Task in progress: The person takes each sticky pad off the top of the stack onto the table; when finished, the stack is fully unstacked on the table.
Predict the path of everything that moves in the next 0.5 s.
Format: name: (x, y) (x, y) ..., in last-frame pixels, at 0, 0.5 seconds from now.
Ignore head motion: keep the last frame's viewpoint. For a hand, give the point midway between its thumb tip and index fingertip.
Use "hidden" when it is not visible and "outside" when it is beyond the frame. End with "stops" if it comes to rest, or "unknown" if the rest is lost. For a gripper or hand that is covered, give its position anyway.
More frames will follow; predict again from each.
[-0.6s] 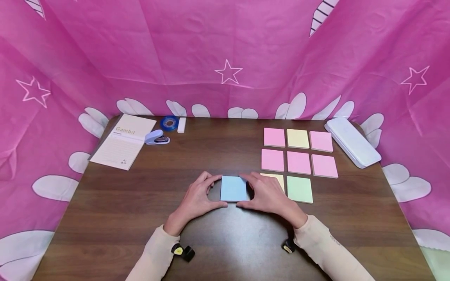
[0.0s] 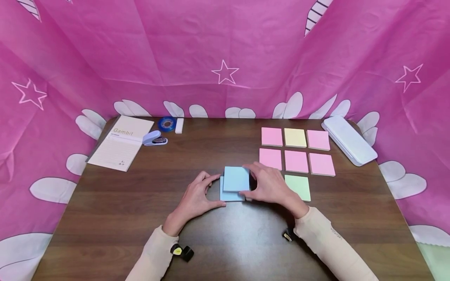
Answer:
blue sticky note pad: (236, 179) (240, 161)
right hand: (234, 179) (236, 162)

